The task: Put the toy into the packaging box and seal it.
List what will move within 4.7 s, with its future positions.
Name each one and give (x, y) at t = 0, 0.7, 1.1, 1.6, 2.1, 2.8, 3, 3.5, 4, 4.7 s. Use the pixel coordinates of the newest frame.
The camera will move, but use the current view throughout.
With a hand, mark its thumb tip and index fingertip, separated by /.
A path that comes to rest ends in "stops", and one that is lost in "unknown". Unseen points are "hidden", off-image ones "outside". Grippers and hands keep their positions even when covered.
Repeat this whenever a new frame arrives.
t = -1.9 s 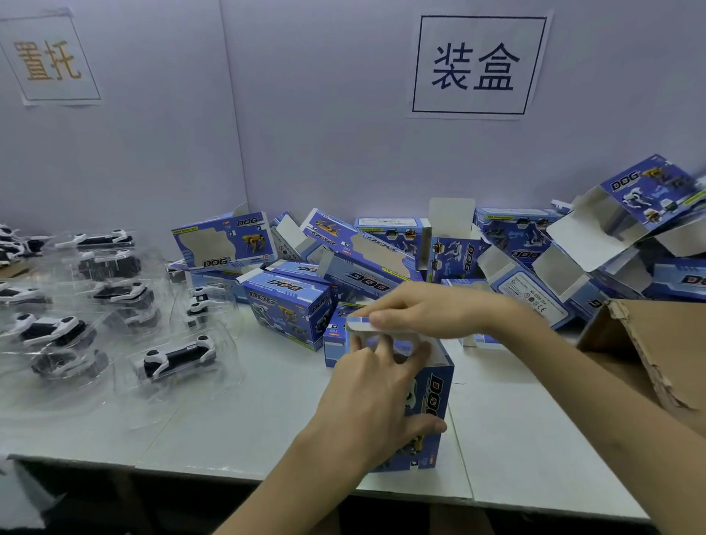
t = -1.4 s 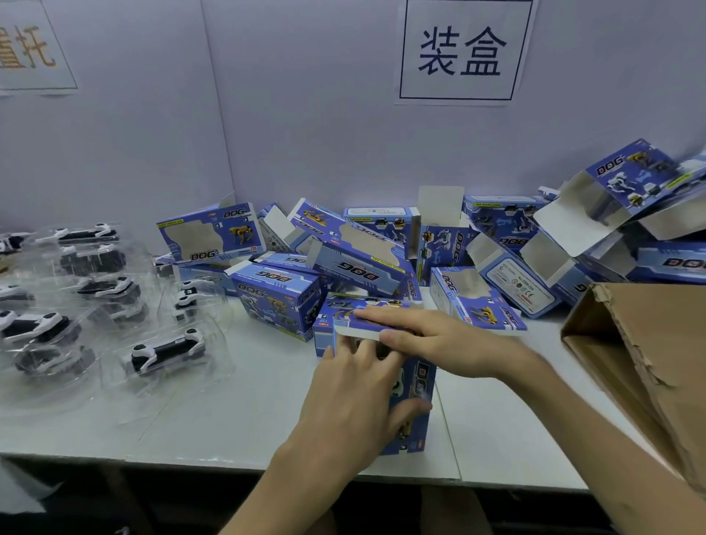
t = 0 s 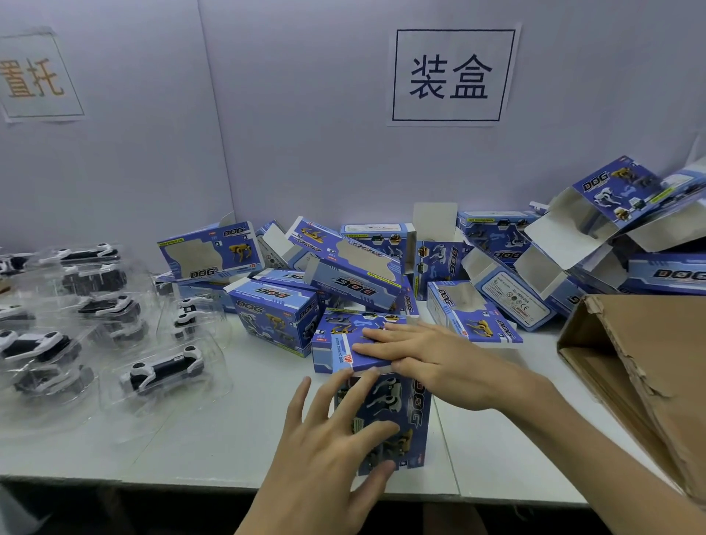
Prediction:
blue DOG toy box: (383, 403) (379, 398) (372, 396) (372, 398) (372, 397) (371, 396) (371, 397) (371, 394) (400, 406) (399, 397)
left hand: (391, 473)/(393, 447) (390, 455)/(393, 430) (418, 435)/(420, 423) (398, 416)/(410, 395) (342, 355)/(348, 329) (332, 361)/(336, 349) (333, 359)/(337, 351) (346, 369)/(344, 328) (400, 400)/(362, 337) (419, 473)/(373, 407)
right hand: (389, 356)/(348, 343) (412, 358)/(411, 350) (400, 356)/(402, 354) (406, 382)/(401, 353) (407, 380)/(400, 357) (403, 378)/(401, 361) (398, 375)/(394, 356) (403, 368)/(389, 356) (420, 365)/(410, 351) (368, 385)/(377, 384)

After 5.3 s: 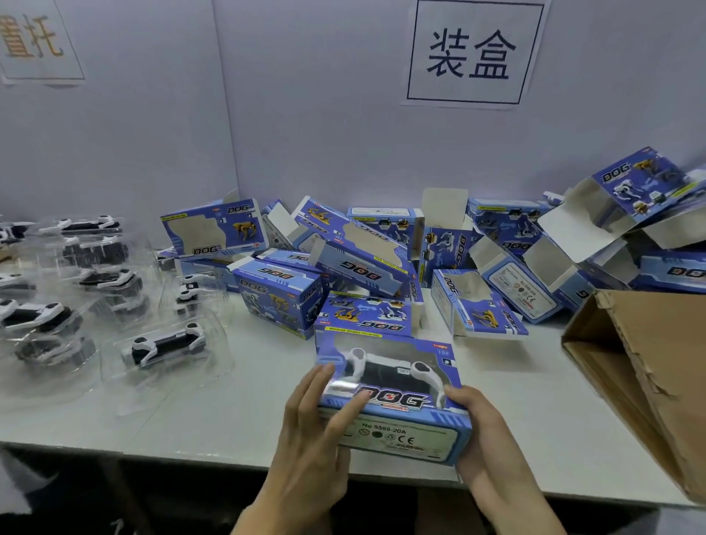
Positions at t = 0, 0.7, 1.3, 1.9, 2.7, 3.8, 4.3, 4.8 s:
blue DOG toy box: (392, 397) (430, 395) (470, 430) hidden hidden hidden hidden hidden
blue DOG toy box: hidden hidden hidden (469, 210) (432, 258) hidden (493, 191) (573, 201)
left hand: (356, 439)/(362, 381) (405, 416)/(401, 369) (349, 383)/(353, 363) (353, 425)/(363, 410) (351, 425)/(360, 410) unknown
right hand: (440, 389)/(431, 392) (497, 441)/(459, 411) (534, 409)/(518, 382) (514, 415)/(512, 401) (433, 287)/(451, 240) unknown

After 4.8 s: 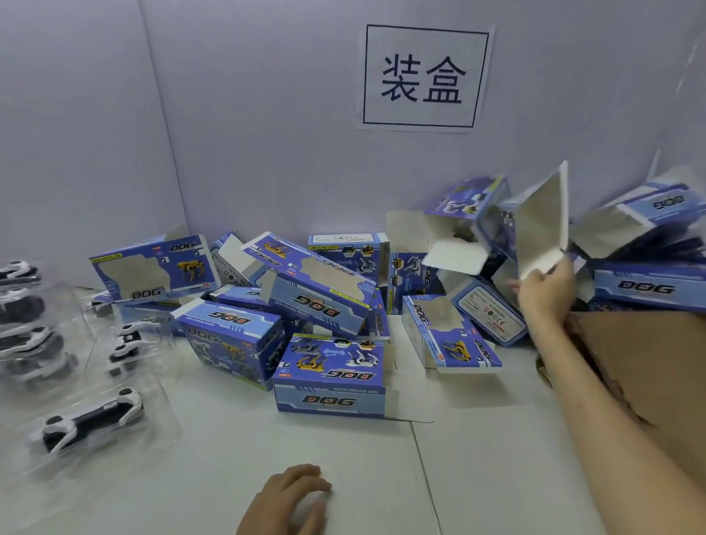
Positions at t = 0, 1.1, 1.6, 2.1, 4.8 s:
blue DOG toy box: (537, 226) (438, 402) (452, 396) (489, 378) hidden
toy robot dog in clear plastic tray: (93, 420) (98, 425) (306, 467) (372, 448) (366, 501)
left hand: (332, 493)/(337, 474) (149, 442)/(149, 416) (365, 495)/(369, 467) (424, 483)/(423, 461) unknown
right hand: (544, 272)/(555, 250) (484, 453)/(473, 444) (521, 433)/(512, 435) (591, 400)/(580, 408) outside/(416, 516)

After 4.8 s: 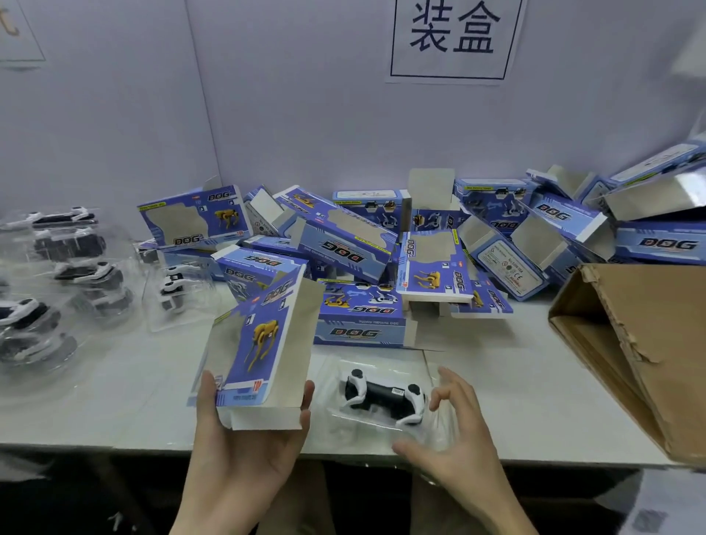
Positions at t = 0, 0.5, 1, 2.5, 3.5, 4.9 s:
blue DOG toy box: hidden hidden (298, 356) (366, 320) (401, 373) (405, 373)
toy robot dog in clear plastic tray: (384, 398) (432, 371) (420, 376) (339, 290) (397, 330) (412, 326)
right hand: (398, 455)/(426, 412) (446, 448)/(492, 395) (412, 450)/(467, 408) (397, 300)/(412, 285) (446, 321)/(455, 292) (427, 313)/(424, 284)

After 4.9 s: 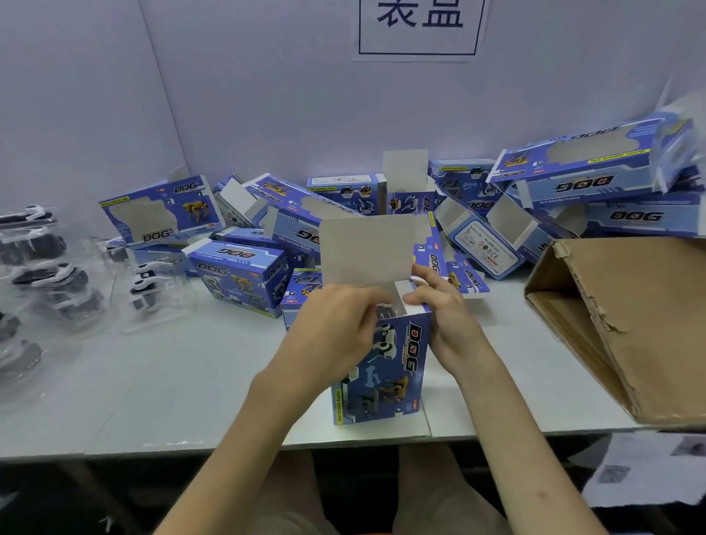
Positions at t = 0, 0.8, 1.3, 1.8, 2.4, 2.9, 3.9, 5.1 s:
blue DOG toy box: (381, 359) (378, 355) (376, 352) (375, 353) (375, 351) (375, 352) (376, 350) (370, 343)
toy robot dog in clear plastic tray: (386, 311) (370, 299) (369, 296) (367, 296) (366, 296) (366, 296) (367, 296) hidden
left hand: (371, 293)/(394, 289) (441, 344)/(420, 289) (395, 330)/(413, 296) (395, 320)/(412, 284) (395, 368)/(413, 323) (396, 318)/(416, 284) (392, 339)/(411, 300) (384, 365)/(394, 357)
right hand: (401, 297)/(398, 268) (405, 275)/(399, 274) (372, 198)/(368, 217) (347, 208)/(354, 243) (350, 236)/(342, 260) (345, 243)/(338, 247) (328, 244)/(368, 243) (366, 297)/(347, 284)

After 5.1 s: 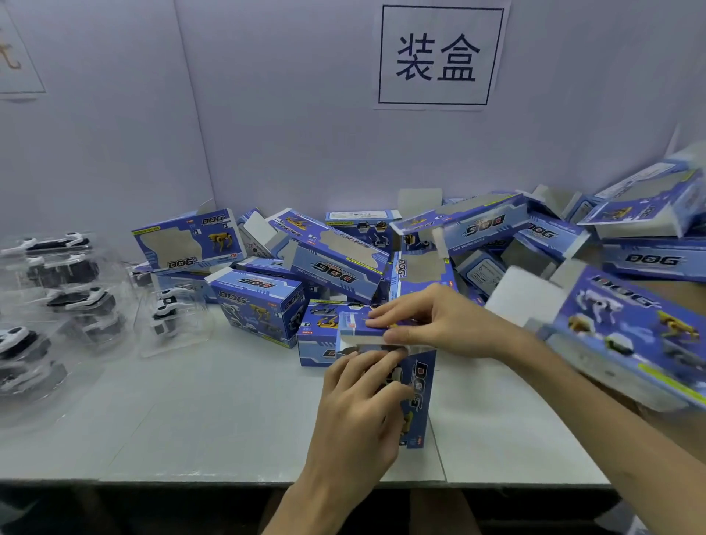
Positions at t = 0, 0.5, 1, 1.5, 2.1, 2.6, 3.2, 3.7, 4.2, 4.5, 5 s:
blue DOG toy box: (386, 381) (384, 381) (382, 380) (382, 380) (380, 382) (379, 383) (378, 383) (398, 394) (562, 294) outside hidden
toy robot dog in clear plastic tray: hidden hidden hidden hidden hidden hidden hidden (397, 358) (568, 291) outside hidden
left hand: (400, 403)/(410, 396) (398, 408)/(406, 410) (393, 409)/(403, 415) (395, 412)/(405, 416) (361, 363)/(373, 340) (343, 353)/(348, 333) (352, 387)/(336, 319) (357, 443)/(390, 375) (378, 437)/(382, 388) (378, 437)/(382, 397) (378, 438)/(386, 412)
right hand: (383, 334)/(365, 320) (378, 340)/(361, 329) (379, 336)/(357, 334) (417, 335)/(419, 334) (409, 360)/(412, 336) (410, 356)/(410, 344) (418, 362)/(420, 362) (463, 369)/(423, 386) (602, 347)/(578, 334) (523, 353)/(509, 345) outside/(536, 521)

